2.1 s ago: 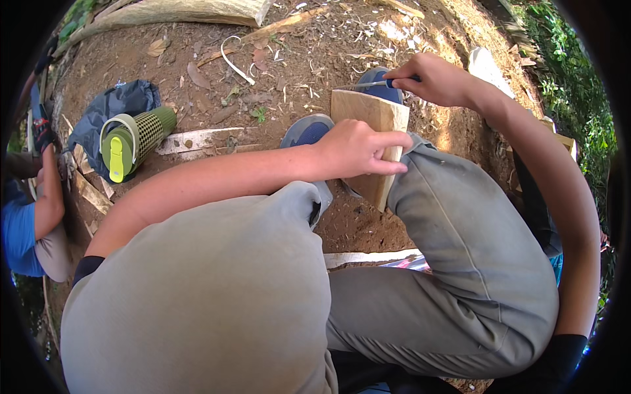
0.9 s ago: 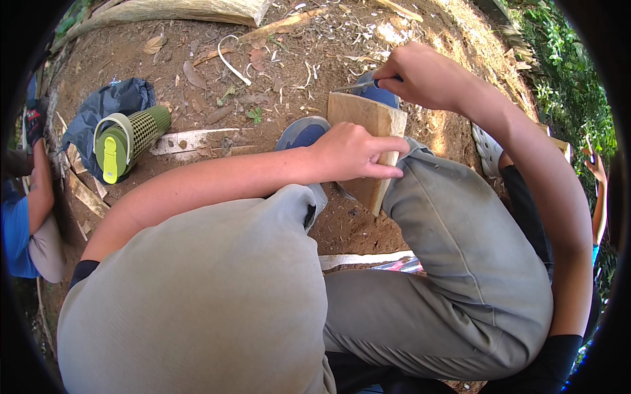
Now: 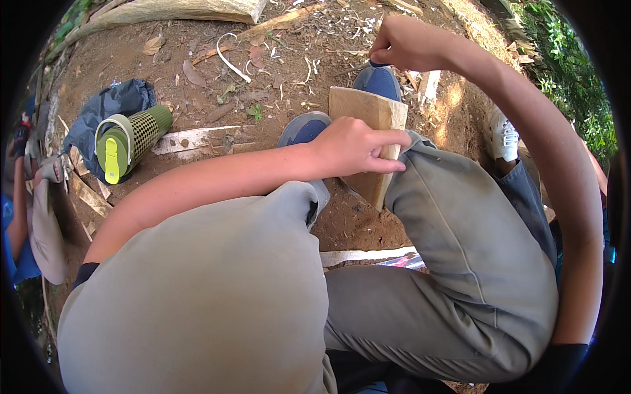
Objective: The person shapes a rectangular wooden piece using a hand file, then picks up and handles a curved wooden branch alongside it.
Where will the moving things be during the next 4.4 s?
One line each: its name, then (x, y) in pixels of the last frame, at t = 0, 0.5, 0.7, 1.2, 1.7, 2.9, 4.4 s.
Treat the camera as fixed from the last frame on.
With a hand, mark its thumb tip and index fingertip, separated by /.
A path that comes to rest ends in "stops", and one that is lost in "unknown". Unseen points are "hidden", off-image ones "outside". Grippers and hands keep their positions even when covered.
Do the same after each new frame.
blue-handled carving knife: (373, 62) (371, 68) (362, 75) (370, 55) (466, 88) (442, 111) (447, 72)
right hand: (376, 57)/(383, 60) (381, 66)/(379, 64) (376, 65)/(380, 65) (377, 51)/(373, 50) (488, 90)/(481, 78) (459, 115)/(459, 110) (467, 68)/(477, 90)

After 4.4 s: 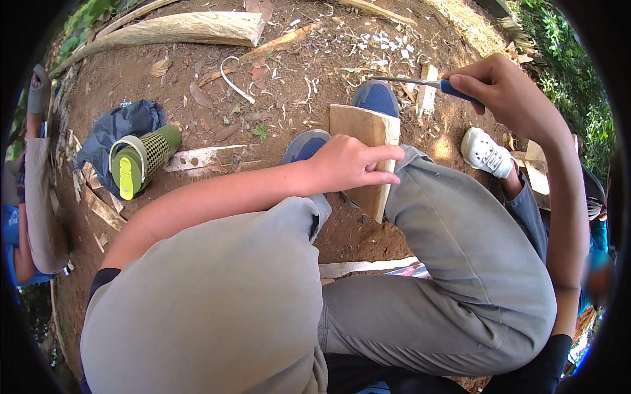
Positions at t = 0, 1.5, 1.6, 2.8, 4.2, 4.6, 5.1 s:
blue-handled carving knife: (440, 85) (417, 123) (419, 117) (414, 118) (389, 94) (380, 100) (367, 96)
right hand: (458, 80)/(470, 100) (431, 126)/(428, 120) (434, 119)/(431, 116) (431, 116)/(440, 131) (411, 90)/(415, 90) (394, 94)/(406, 99) (376, 87)/(389, 90)

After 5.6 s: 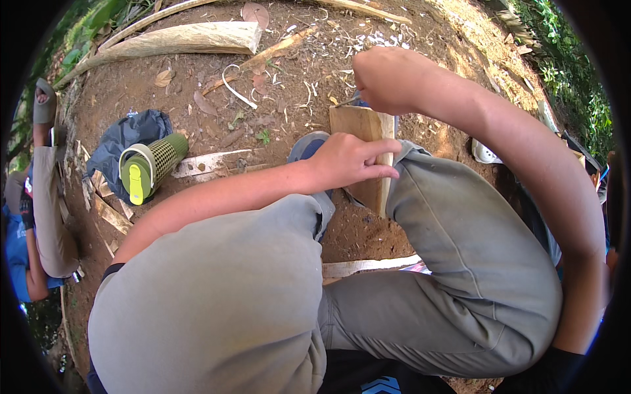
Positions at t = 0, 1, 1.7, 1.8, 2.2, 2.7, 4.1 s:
blue-handled carving knife: (359, 98) (352, 98) (366, 64) (389, 62) (403, 96) (377, 105) (389, 94)
right hand: (369, 88)/(379, 89) (357, 88)/(364, 85) (378, 62)/(377, 63) (400, 56)/(399, 58) (421, 95)/(416, 91) (390, 98)/(399, 102) (401, 90)/(404, 93)

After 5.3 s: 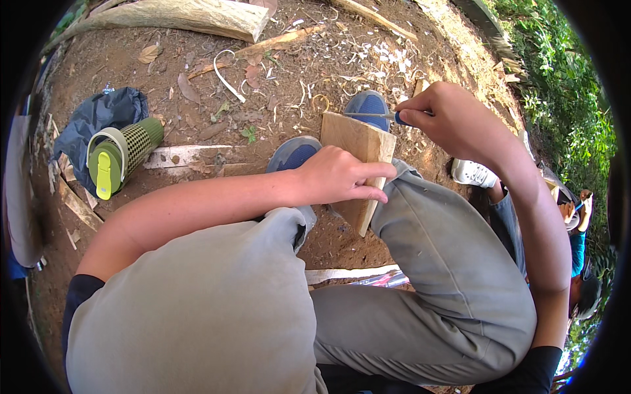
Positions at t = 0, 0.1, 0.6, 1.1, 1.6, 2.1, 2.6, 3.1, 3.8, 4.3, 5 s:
blue-handled carving knife: (395, 116) (395, 117) (378, 118) (376, 111) (386, 107) (382, 117) (372, 114) (359, 112) (356, 109) (352, 106) (375, 98)
right hand: (411, 113)/(417, 122) (411, 114)/(417, 123) (397, 116)/(405, 125) (396, 107)/(402, 113) (399, 106)/(405, 115) (394, 116)/(397, 119) (384, 109)/(394, 117) (378, 112)/(379, 111) (367, 102)/(377, 107) (364, 96)/(372, 103) (378, 93)/(386, 98)

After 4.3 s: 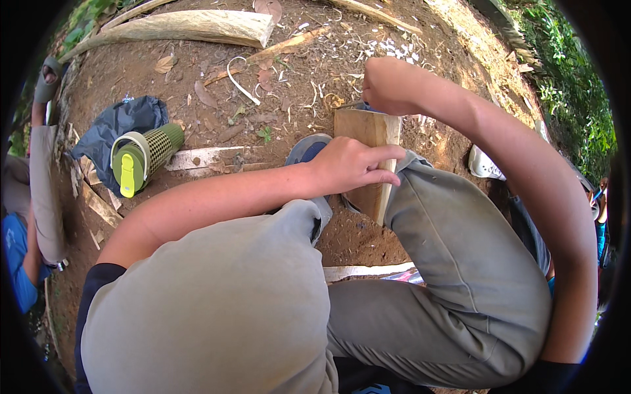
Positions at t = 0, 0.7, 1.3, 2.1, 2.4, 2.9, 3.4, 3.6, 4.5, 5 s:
rectangular wooden board: (368, 156) (365, 158) (356, 160) (366, 164) (371, 168) (368, 130) (349, 150) (349, 165) (327, 164) (333, 156)
blue-handled carving knife: (361, 102) (382, 93) (408, 62) (400, 87) (401, 79) (425, 84) (376, 100) (382, 94) (358, 67) (364, 39)
left hand: (396, 186)/(399, 159) (393, 187)/(395, 161) (327, 134)/(347, 106) (337, 123)/(365, 108) (329, 111)/(339, 83) (330, 74)/(332, 70) (335, 102)/(331, 86) (335, 106)/(340, 101) (323, 125)/(328, 94) (343, 110)/(340, 106)
right hand: (371, 91)/(380, 98) (384, 87)/(393, 92) (414, 73)/(413, 84) (382, 130)/(397, 125) (382, 136)/(395, 109) (403, 171)/(411, 118) (373, 192)/(368, 129) (373, 170)/(372, 123) (350, 123)/(359, 97) (343, 87)/(350, 72)

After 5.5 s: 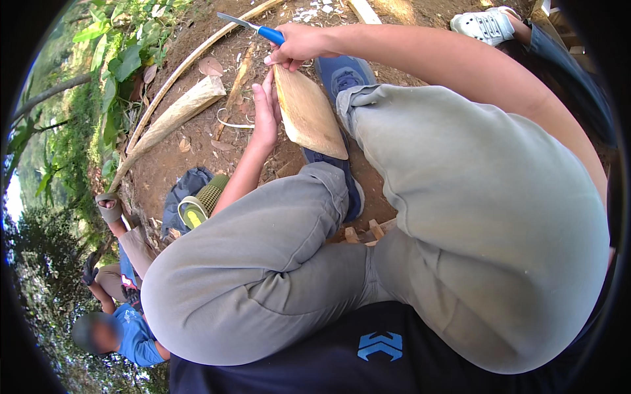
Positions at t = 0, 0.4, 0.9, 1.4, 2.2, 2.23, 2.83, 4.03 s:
rectangular wooden board: (307, 112) (291, 99) (286, 92) (295, 94) (247, 74) (249, 71) (298, 74) (285, 107)
blue-handled carving knife: (259, 30) (272, 17) (250, 45) (236, 46) (228, 20) (226, 14) (281, 16) (272, 68)
left hand: (255, 82)/(279, 68) (304, 119)/(298, 100) (294, 95)/(286, 79) (306, 106)/(256, 83) (244, 83)/(236, 76) (244, 80)/(236, 74) (293, 95)/(292, 82) (278, 101)/(276, 84)
right hand: (264, 63)/(277, 53) (261, 51)/(280, 49) (253, 98)/(278, 74) (265, 99)/(278, 72) (266, 69)/(253, 39) (266, 64)/(254, 35) (318, 62)/(297, 37) (284, 104)/(291, 94)

